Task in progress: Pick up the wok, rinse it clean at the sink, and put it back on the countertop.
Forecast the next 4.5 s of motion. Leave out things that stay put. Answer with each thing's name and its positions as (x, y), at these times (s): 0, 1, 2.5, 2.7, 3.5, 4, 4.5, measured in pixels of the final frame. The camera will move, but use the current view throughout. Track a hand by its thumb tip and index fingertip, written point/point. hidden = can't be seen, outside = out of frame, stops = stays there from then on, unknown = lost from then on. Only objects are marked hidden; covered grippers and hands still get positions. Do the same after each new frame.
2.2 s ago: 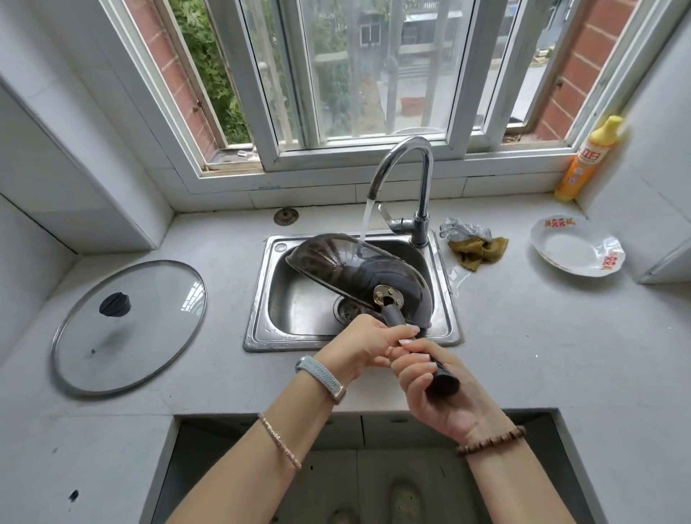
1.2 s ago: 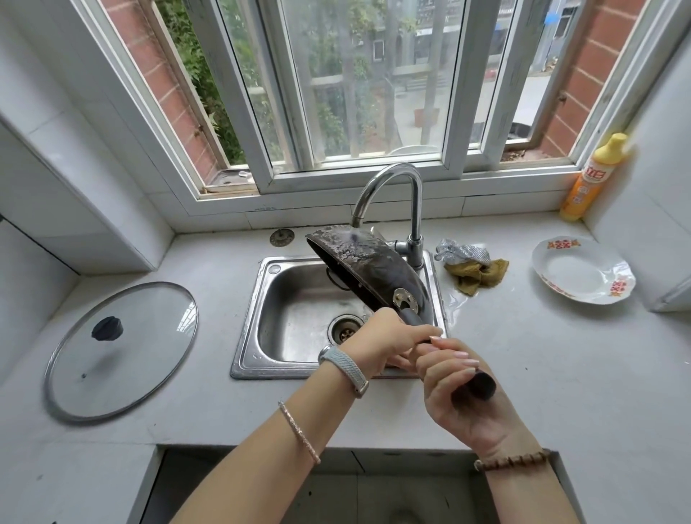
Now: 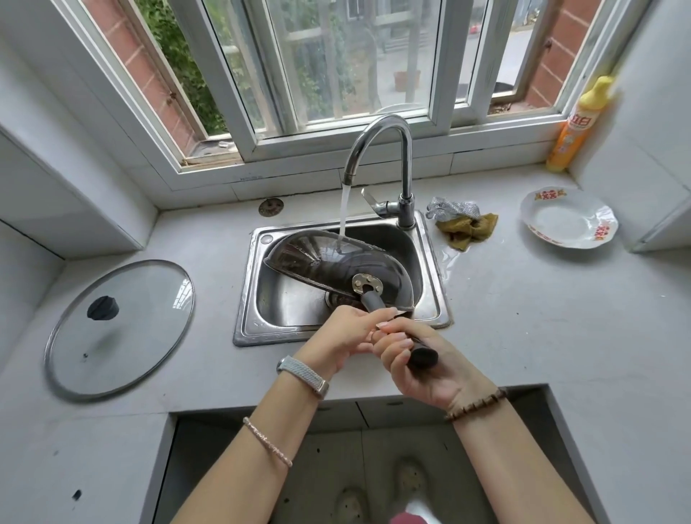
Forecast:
black wok with long handle: (339, 266) (315, 275) (302, 273) (304, 281) (317, 313) (321, 320) (333, 312)
left hand: (398, 310)/(382, 331) (324, 322)/(334, 321) (315, 323)/(320, 324) (323, 320)/(335, 328) (354, 392)/(363, 399) (358, 414)/(360, 418) (364, 444)/(361, 451)

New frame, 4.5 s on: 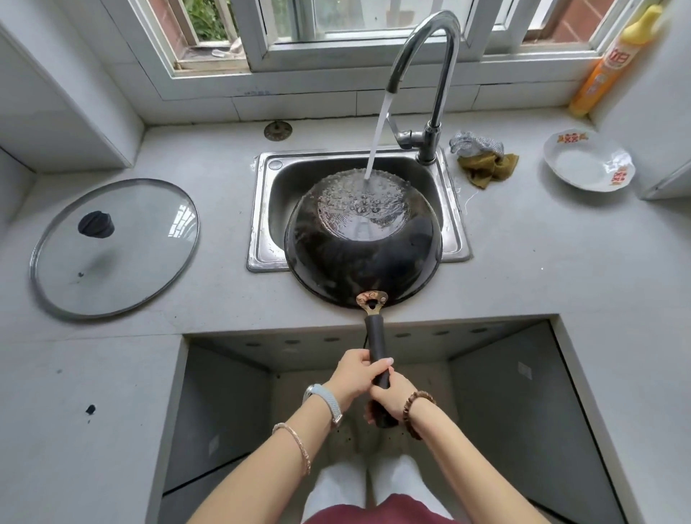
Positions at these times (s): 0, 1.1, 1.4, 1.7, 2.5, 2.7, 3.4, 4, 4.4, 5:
black wok with long handle: (363, 238) (366, 236) (365, 236) (364, 236) (344, 219) (325, 201) (261, 130) (228, 55) (214, 51) (220, 82)
left hand: (392, 362)/(389, 368) (394, 334)/(393, 352) (394, 323)/(394, 341) (395, 324)/(388, 343) (378, 304)/(373, 322) (363, 292)/(359, 311) (323, 267)/(323, 278) (321, 253)/(321, 264) (318, 256)/(317, 269) (321, 262)/(318, 272)
right hand: (368, 385)/(369, 377) (369, 368)/(370, 371) (368, 358)/(371, 364) (371, 352)/(364, 356) (353, 334)/(352, 325) (337, 327)/(332, 315) (287, 313)/(285, 301) (280, 306)/(283, 303) (275, 311)/(278, 307) (278, 316)/(282, 314)

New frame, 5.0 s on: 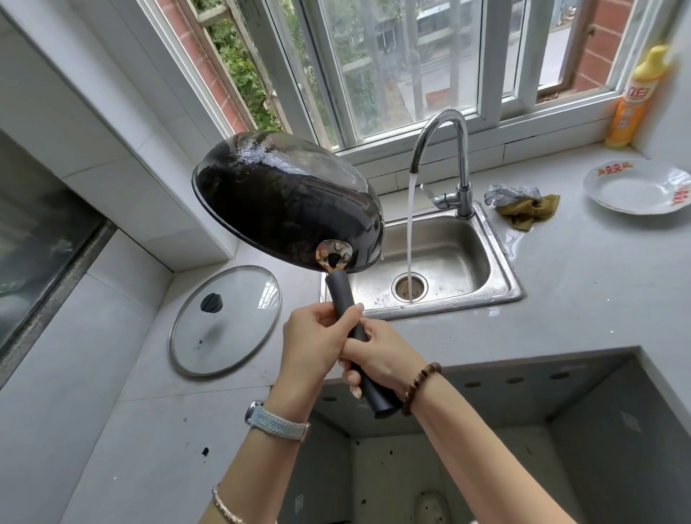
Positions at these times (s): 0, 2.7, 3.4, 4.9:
black wok with long handle: (288, 202) (387, 266) (415, 267) (403, 269)
left hand: (361, 304)/(361, 312) (433, 340)/(427, 350) (456, 335)/(451, 343) (447, 327)/(444, 338)
right hand: (334, 346)/(336, 344) (398, 372)/(404, 376) (420, 363)/(424, 365) (416, 357)/(417, 356)

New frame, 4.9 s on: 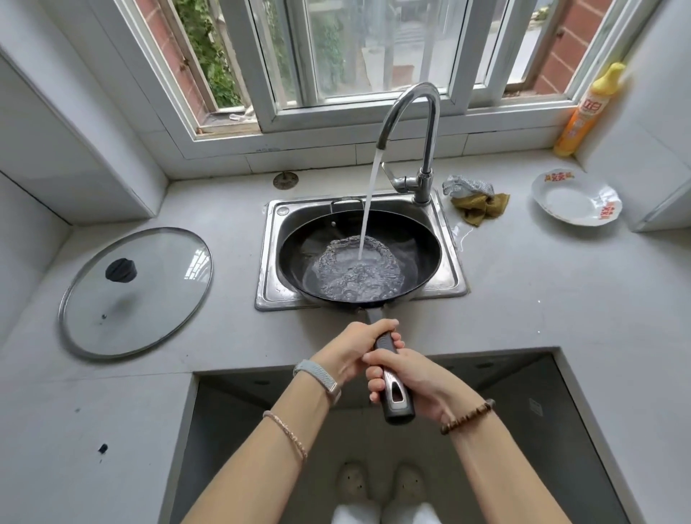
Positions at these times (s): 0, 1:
left hand: (398, 324)/(395, 337) (398, 343)/(395, 359)
right hand: (363, 354)/(366, 355) (361, 381)/(362, 385)

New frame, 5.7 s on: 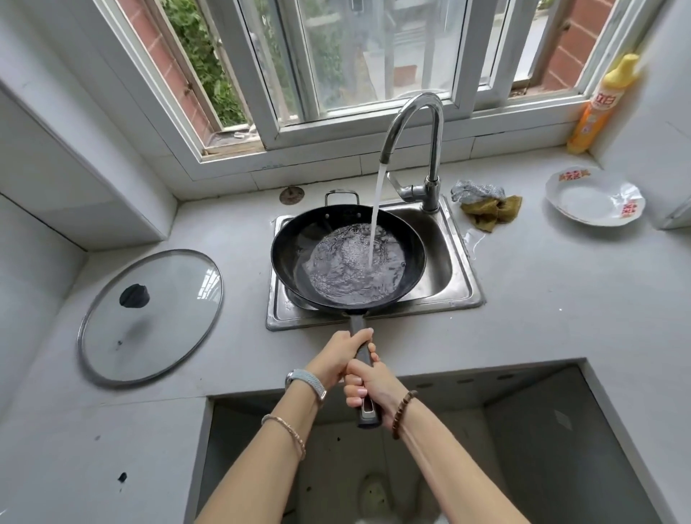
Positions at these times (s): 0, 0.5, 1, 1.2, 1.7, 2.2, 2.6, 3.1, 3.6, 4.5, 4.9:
chrome faucet lever: (395, 185) (395, 185) (395, 185) (395, 185) (395, 185) (395, 185) (396, 177) (392, 178) (400, 169) (400, 181) (400, 181)
left hand: (375, 332)/(371, 345) (365, 325)/(367, 339) (351, 326)/(359, 338) (337, 321)/(338, 319) (325, 279)/(324, 260) (335, 230)/(332, 211) (334, 217)/(330, 200) (327, 222)/(323, 205) (328, 227)/(326, 210) (322, 328)/(330, 326) (355, 328)/(355, 343)

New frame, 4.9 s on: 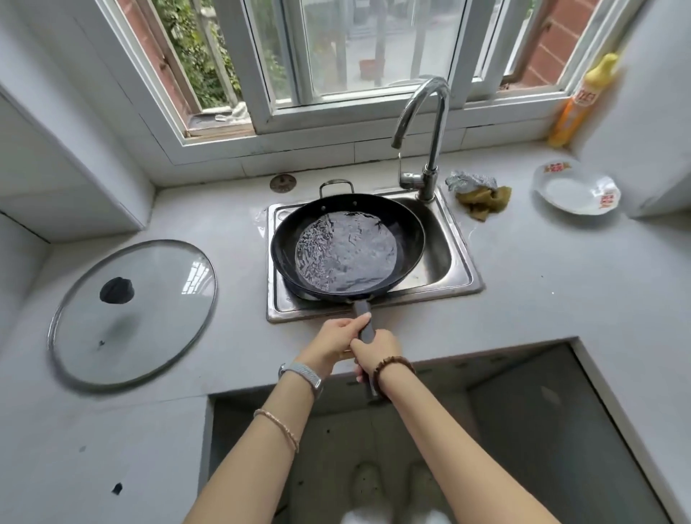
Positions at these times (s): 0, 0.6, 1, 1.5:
black wok with long handle: (348, 247) (343, 250) (323, 258) (324, 254)
left hand: (370, 317)/(371, 331) (387, 330)/(375, 346) (375, 346)/(357, 365) (384, 341)/(367, 364)
right hand: (356, 343)/(360, 345) (369, 352)/(371, 356) (362, 375)/(365, 379) (374, 370)/(376, 372)

